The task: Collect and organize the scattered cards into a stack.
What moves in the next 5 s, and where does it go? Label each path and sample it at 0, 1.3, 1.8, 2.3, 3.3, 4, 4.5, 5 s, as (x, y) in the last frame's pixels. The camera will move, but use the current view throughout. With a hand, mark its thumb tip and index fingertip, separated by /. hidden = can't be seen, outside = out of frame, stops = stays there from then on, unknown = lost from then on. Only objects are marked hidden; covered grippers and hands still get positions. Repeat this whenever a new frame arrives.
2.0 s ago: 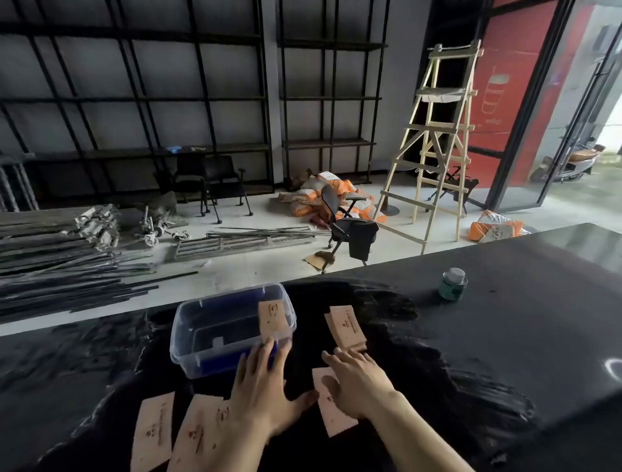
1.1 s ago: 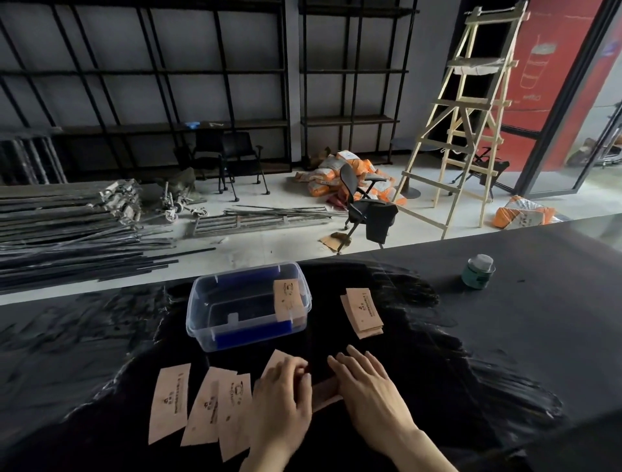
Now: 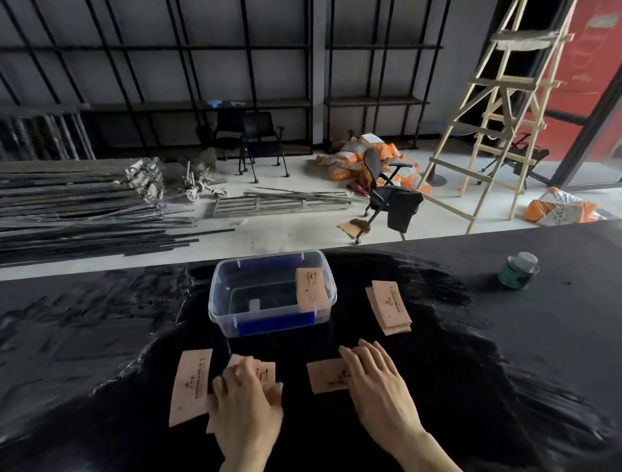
brown printed card: (328, 376) (299, 372) hidden hidden hidden hidden hidden hidden
brown printed card: (260, 376) (242, 371) (293, 358) (275, 369) hidden hidden hidden hidden
brown printed card: (222, 391) (235, 368) hidden hidden hidden hidden hidden hidden
brown printed card: (191, 386) (191, 386) (191, 386) (200, 369) (277, 366) (335, 337) (373, 318) (389, 295)
small pile of brown cards: (390, 307) (390, 307) (390, 307) (390, 307) (390, 307) (390, 307) (390, 307) (392, 324)
left hand: (283, 384)/(251, 360) (252, 377)/(232, 353) (288, 354)/(300, 340) (221, 383)/(196, 363) (272, 378)/(267, 344) (331, 345)/(337, 315) (368, 338)/(362, 323) (383, 297)/(374, 298)
right hand: (354, 387)/(346, 350) (311, 381)/(308, 347) (313, 376)/(309, 333) (297, 380)/(298, 346) (297, 376)/(293, 338) (330, 346)/(328, 323) (376, 331)/(384, 313) (397, 298)/(392, 286)

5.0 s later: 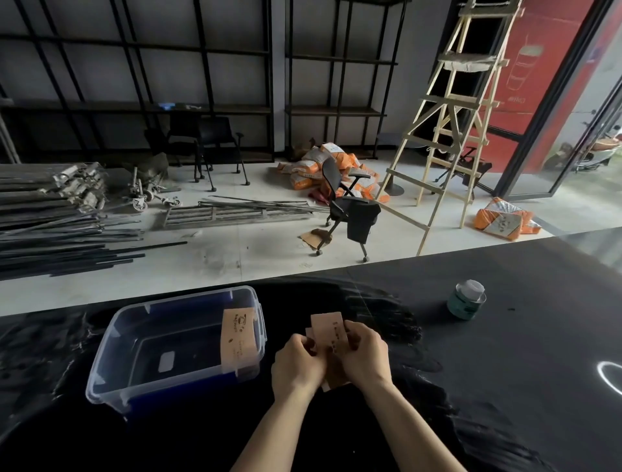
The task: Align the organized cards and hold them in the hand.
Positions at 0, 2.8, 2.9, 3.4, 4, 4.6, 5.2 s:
brown printed card: (329, 341) (208, 427) (217, 430) outside (169, 456) stops
left hand: (322, 345)/(313, 344) (188, 422)/(210, 419) outside/(207, 438) outside/(176, 441) (131, 426)/(153, 408) (138, 439)/(155, 434) (172, 470)/(196, 410)
right hand: (338, 345)/(334, 330) (258, 387)/(209, 407) (282, 394)/(230, 409) (220, 401)/(211, 401) (226, 400)/(209, 426) stops

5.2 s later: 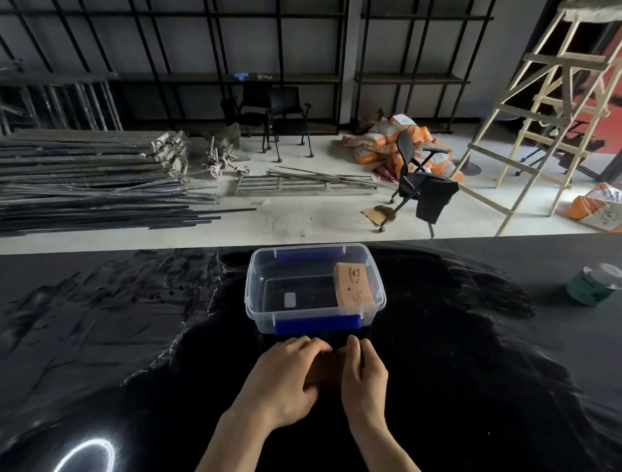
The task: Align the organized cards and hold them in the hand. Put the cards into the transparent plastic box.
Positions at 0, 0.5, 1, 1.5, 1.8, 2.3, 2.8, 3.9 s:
brown printed card: (327, 368) (328, 344) (313, 320) (274, 294) (286, 290) (315, 311) (325, 320) (327, 318)
left hand: (322, 382)/(337, 339) (324, 362)/(319, 330) (314, 326)/(303, 311) (274, 290)/(266, 285) (286, 285)/(276, 283) (317, 305)/(292, 303) (331, 313)/(310, 317) (332, 314)/(316, 315)
right hand: (353, 339)/(341, 357) (353, 325)/(354, 314) (317, 322)/(323, 298) (302, 333)/(310, 292) (299, 391)/(308, 346) (405, 337)/(419, 307) (401, 339)/(420, 308) (397, 339)/(417, 310)

